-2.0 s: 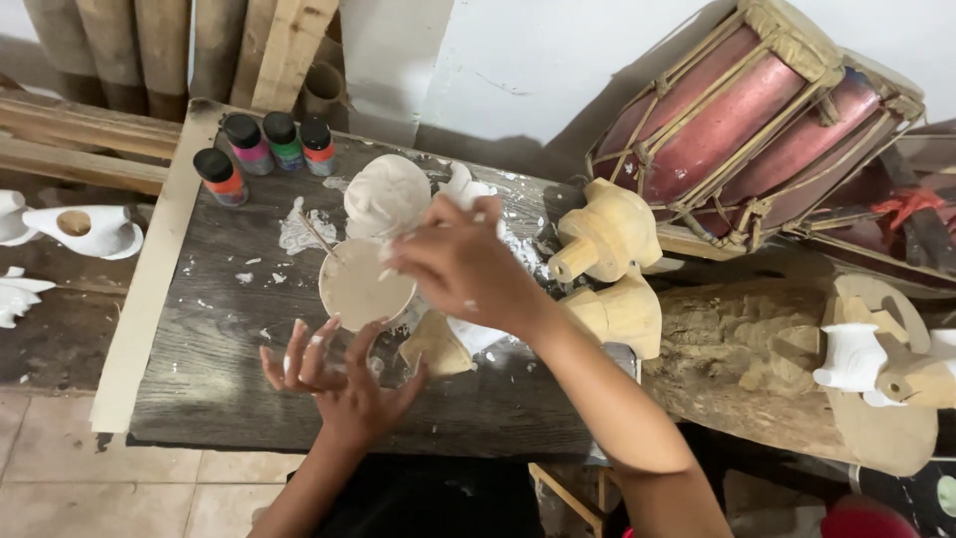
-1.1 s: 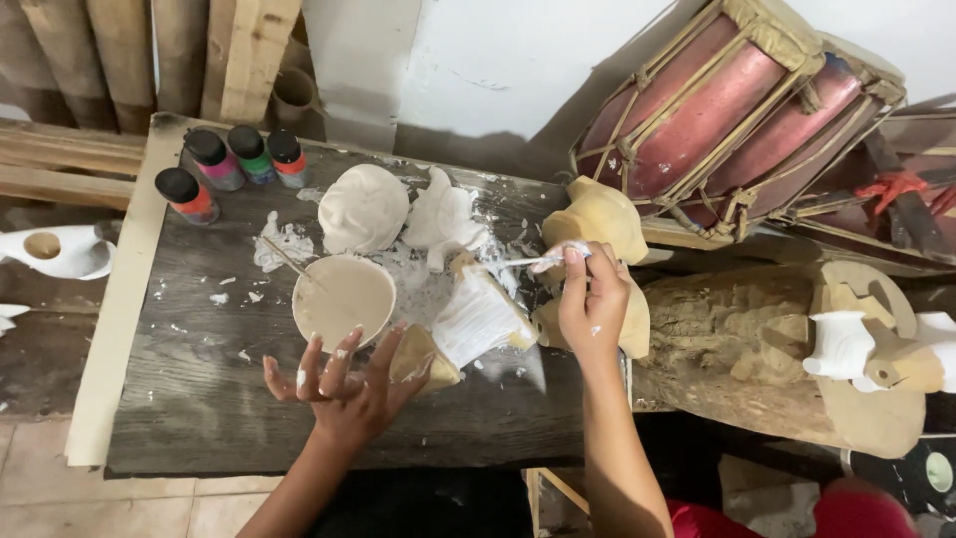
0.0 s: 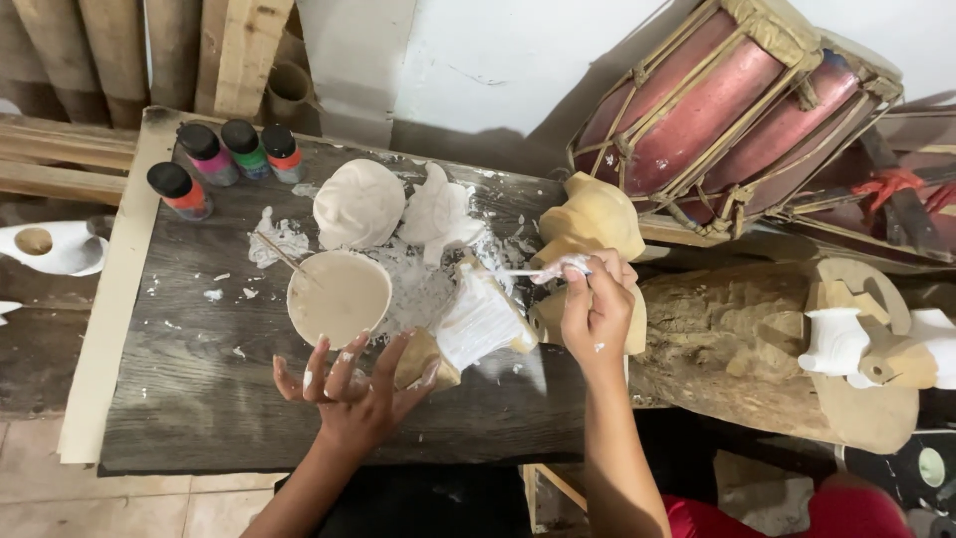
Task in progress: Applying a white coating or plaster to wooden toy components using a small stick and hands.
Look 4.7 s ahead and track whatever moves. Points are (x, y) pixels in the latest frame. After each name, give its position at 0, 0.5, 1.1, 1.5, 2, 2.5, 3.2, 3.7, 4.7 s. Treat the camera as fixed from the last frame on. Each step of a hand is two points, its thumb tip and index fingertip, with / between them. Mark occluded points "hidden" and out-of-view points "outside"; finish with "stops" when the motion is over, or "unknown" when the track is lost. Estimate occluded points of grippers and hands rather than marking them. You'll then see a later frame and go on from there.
small plaster-coated applicator stick: (538, 272) (547, 262) (559, 270) (558, 277) (563, 285) (564, 281) (554, 278) (533, 267) (511, 279)
right hand: (574, 269)/(560, 267) (588, 257)/(571, 260) (594, 265)/(578, 267) (606, 275)/(583, 274) (609, 280)/(579, 290) (610, 273)/(579, 280) (592, 272)/(573, 271) (564, 265)/(542, 272) (539, 276)/(520, 286)

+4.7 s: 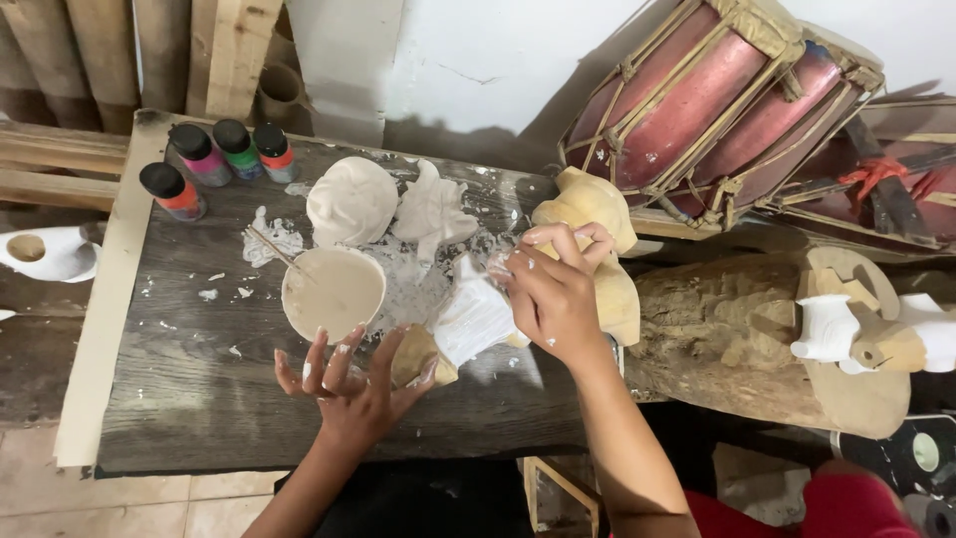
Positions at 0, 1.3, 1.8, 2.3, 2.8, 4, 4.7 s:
small plaster-coated applicator stick: (505, 269) (520, 298) (510, 344) (502, 351) (500, 342) (515, 356) (542, 312)
right hand: (531, 266)/(513, 276) (546, 295)/(535, 297) (545, 353)/(530, 357) (537, 356)/(517, 357) (535, 344)/(521, 346) (550, 353)/(532, 358) (571, 319)/(560, 323)

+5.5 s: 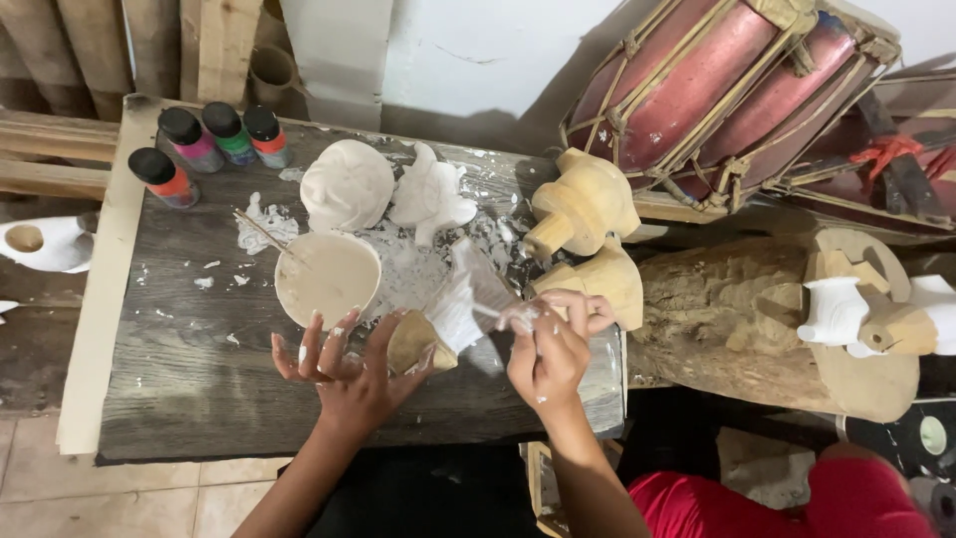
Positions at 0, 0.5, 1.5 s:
small plaster-coated applicator stick: (500, 315) (493, 309) (465, 319)
left hand: (426, 341)/(397, 320) (427, 343)/(398, 320) (445, 357)/(391, 328)
right hand: (520, 317)/(511, 322) (508, 313)/(503, 322) (497, 319)/(485, 322)

